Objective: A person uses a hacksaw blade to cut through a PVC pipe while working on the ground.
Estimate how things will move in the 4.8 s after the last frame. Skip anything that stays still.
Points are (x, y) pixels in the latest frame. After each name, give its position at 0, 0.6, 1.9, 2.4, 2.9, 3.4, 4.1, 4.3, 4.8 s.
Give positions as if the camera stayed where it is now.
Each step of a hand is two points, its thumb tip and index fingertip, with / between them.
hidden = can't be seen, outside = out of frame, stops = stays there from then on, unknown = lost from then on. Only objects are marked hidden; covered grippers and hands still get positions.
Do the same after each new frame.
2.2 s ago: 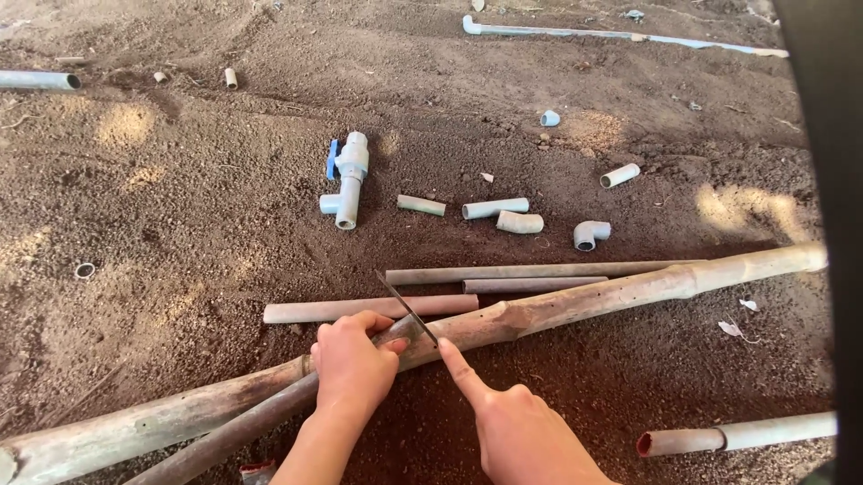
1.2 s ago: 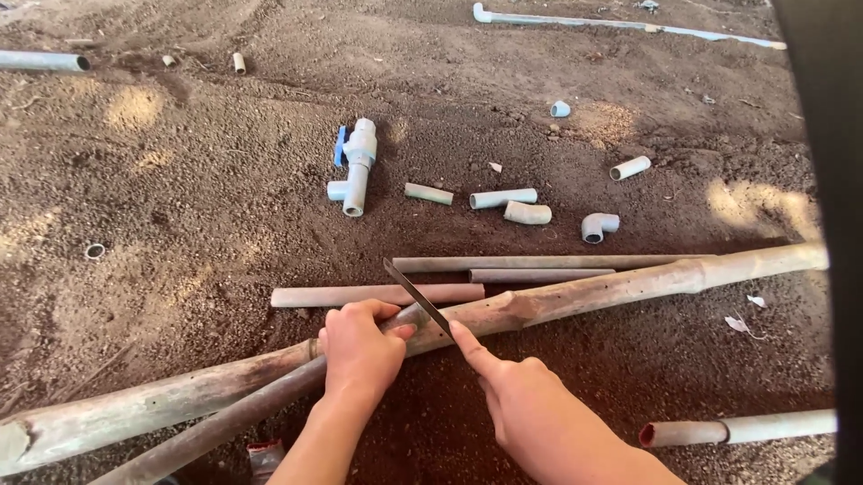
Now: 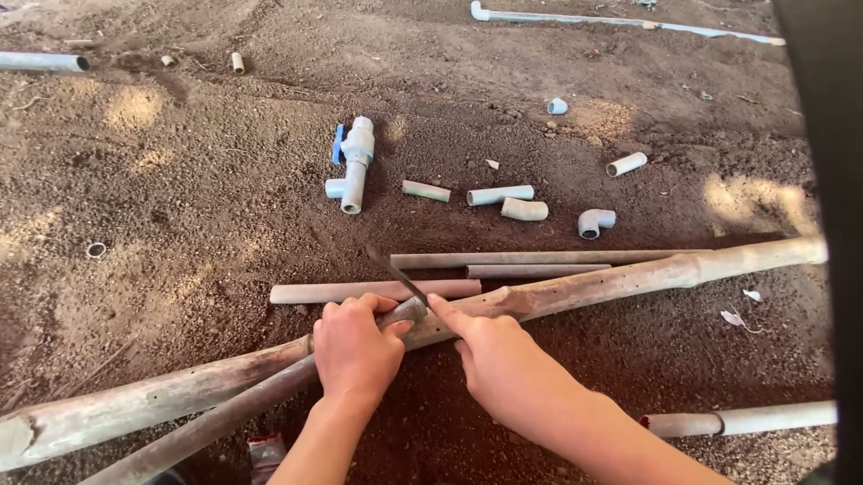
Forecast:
hacksaw blade: (421, 298) (440, 327) (441, 328) (419, 309) (427, 316) (433, 324) (415, 303) (433, 328) (417, 283)
right hand: (471, 351)/(436, 303) (527, 435)/(465, 341) (535, 446)/(468, 339) (487, 394)/(441, 315) (499, 401)/(447, 317) (516, 422)/(452, 328) (485, 388)/(435, 311) (520, 437)/(460, 335) (479, 363)/(440, 296)

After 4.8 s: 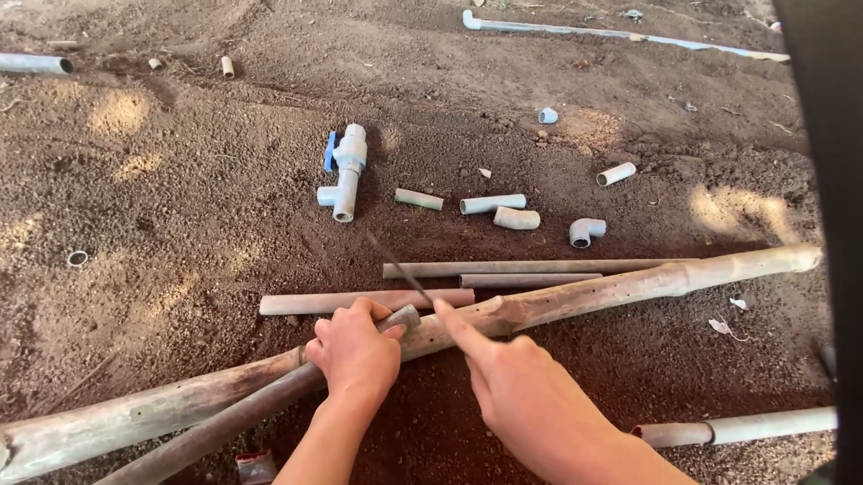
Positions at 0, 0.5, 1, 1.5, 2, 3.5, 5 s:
hacksaw blade: (419, 290) (439, 329) (434, 331) (435, 338) (433, 332) (425, 328) (390, 351)
long dirty gray PVC pipe: (252, 408) (248, 401) (255, 405) (258, 408) (239, 407) (258, 399) (176, 445)
left hand: (394, 331)/(388, 324) (393, 325)/(375, 313) (396, 334)/(390, 319) (389, 340)/(391, 323) (380, 334)/(391, 308) (374, 335)/(390, 324) (336, 365)/(349, 337)
right hand: (482, 371)/(443, 303) (506, 409)/(460, 346) (499, 401)/(452, 345) (495, 413)/(452, 352) (493, 413)/(452, 343) (492, 409)/(444, 338) (428, 419)/(424, 410)

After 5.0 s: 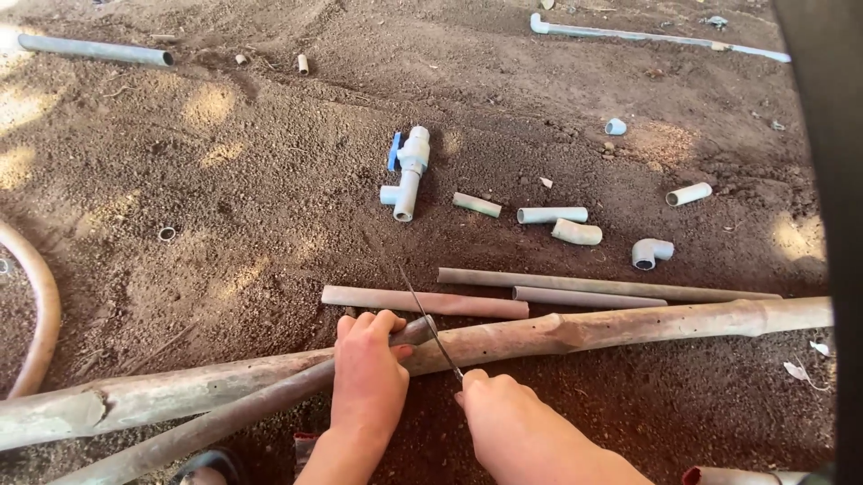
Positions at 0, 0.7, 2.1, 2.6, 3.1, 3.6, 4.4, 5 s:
hacksaw blade: (441, 348) (434, 321) (508, 293) (484, 320) (518, 341) (525, 338) (540, 292) (536, 295)
long dirty gray PVC pipe: (243, 412) (243, 414) (245, 409) (246, 406) (290, 421) (306, 427) (340, 395) (361, 384)
left hand: (387, 356)/(401, 331) (403, 354)/(409, 336) (404, 346)/(404, 329) (406, 346)/(403, 326) (447, 364)/(444, 330) (473, 389)/(435, 398) (470, 353)/(457, 339) (469, 349)/(455, 345)
right hand: (475, 419)/(471, 410) (469, 384)/(467, 402) (518, 347)/(505, 378) (499, 361)/(493, 397) (498, 307)/(477, 336) (506, 309)/(472, 328) (521, 294)/(513, 333) (517, 292)/(509, 325)

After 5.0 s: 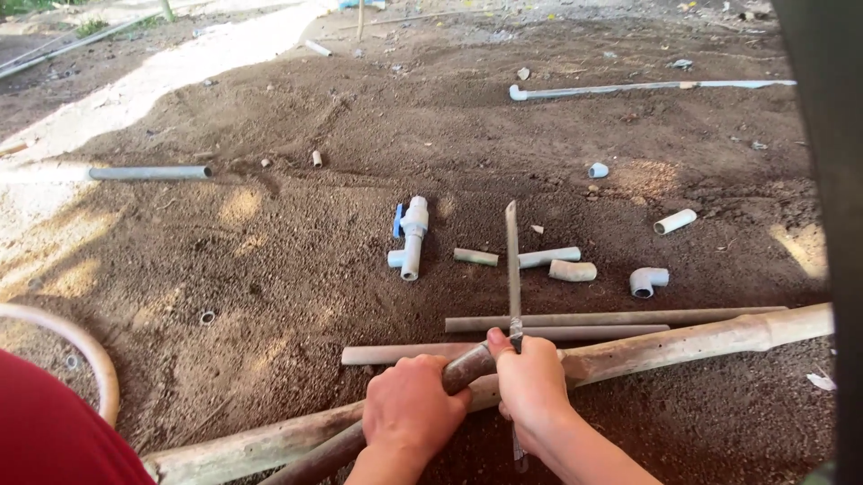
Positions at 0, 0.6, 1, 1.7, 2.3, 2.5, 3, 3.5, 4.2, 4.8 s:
hacksaw blade: (516, 333) (513, 321) (520, 320) (524, 321) (470, 376) (463, 385) (445, 387) (439, 392) (440, 389) (429, 375)
long dirty gray PVC pipe: (357, 439) (379, 420) (361, 433) (357, 438) (290, 440) (282, 450) (287, 463) (259, 467) (253, 465) (255, 461)
left hand: (459, 393)/(447, 390) (469, 389)/(450, 388) (466, 390)/(445, 384) (464, 391)/(445, 385) (417, 375)/(390, 371) (409, 385)/(385, 363) (413, 396)/(400, 387) (402, 391)/(392, 385) (403, 393)/(393, 364) (396, 382)/(396, 372)
right hand: (498, 332)/(494, 365) (498, 336)/(493, 362) (501, 336)/(497, 359) (498, 336)/(492, 355) (488, 390)/(480, 393) (486, 411)/(478, 414) (493, 454)/(462, 388) (489, 466)/(458, 395) (490, 461)/(458, 400) (474, 442)/(444, 383)

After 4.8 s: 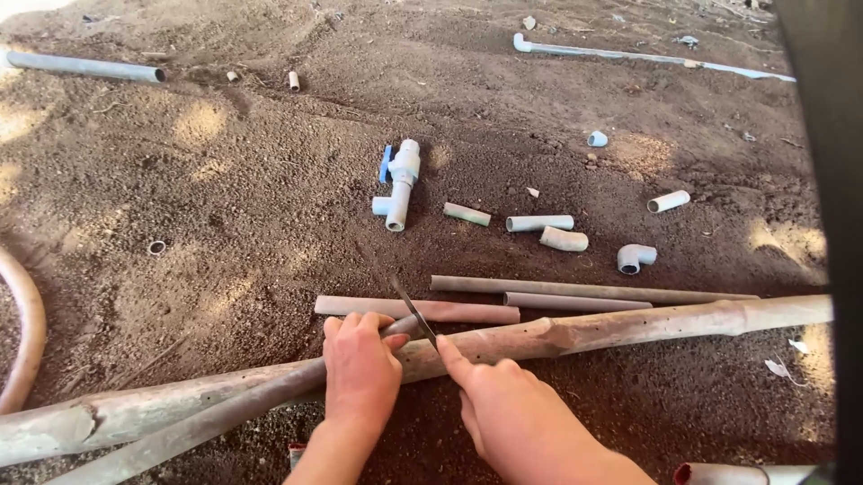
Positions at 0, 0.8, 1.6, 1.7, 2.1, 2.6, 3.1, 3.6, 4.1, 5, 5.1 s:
hacksaw blade: (430, 335) (433, 355) (436, 349) (429, 335) (439, 356) (434, 332) (459, 365) (442, 351) (449, 372) (456, 361) (454, 353)
long dirty gray PVC pipe: (237, 411) (246, 413) (259, 411) (260, 414) (241, 415) (228, 421) (242, 416) (242, 415) (250, 418) (260, 406) (262, 404)
left hand: (390, 340)/(390, 330) (380, 350)/(384, 341) (397, 339)/(390, 338) (400, 338)/(393, 339) (393, 349)/(389, 338) (401, 343)/(391, 329) (410, 340)/(399, 321) (406, 349)/(400, 329) (400, 353)/(396, 335) (409, 339)/(404, 325) (409, 340)/(405, 326)
right hand: (474, 405)/(444, 344) (485, 430)/(449, 365) (487, 421)/(455, 362) (474, 401)/(448, 348) (482, 432)/(456, 361) (476, 419)/(458, 335) (510, 456)/(506, 438) (490, 432)/(480, 418) (485, 452)/(483, 438) (503, 437)/(494, 433) (498, 429)/(490, 426)

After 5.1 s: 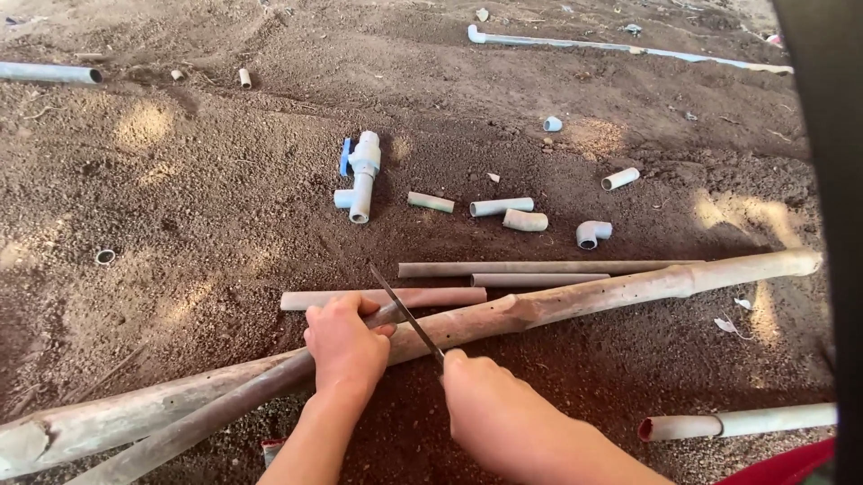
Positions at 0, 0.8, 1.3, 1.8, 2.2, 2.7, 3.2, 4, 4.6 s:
hacksaw blade: (425, 338) (422, 343) (423, 344) (437, 352) (422, 342) (427, 347) (421, 342) (409, 330) (417, 343)
long dirty gray PVC pipe: (233, 406) (218, 415) (197, 427) (213, 420) (203, 424) (203, 422) (201, 420) (202, 426) (195, 422)
right hand: (471, 408)/(463, 406) (472, 422)/(463, 405) (473, 412)/(467, 406) (459, 404)/(480, 422) (461, 404)/(467, 416) (450, 397)/(471, 420) (447, 396)/(468, 423) (446, 384)/(449, 398) (442, 395)/(456, 406)

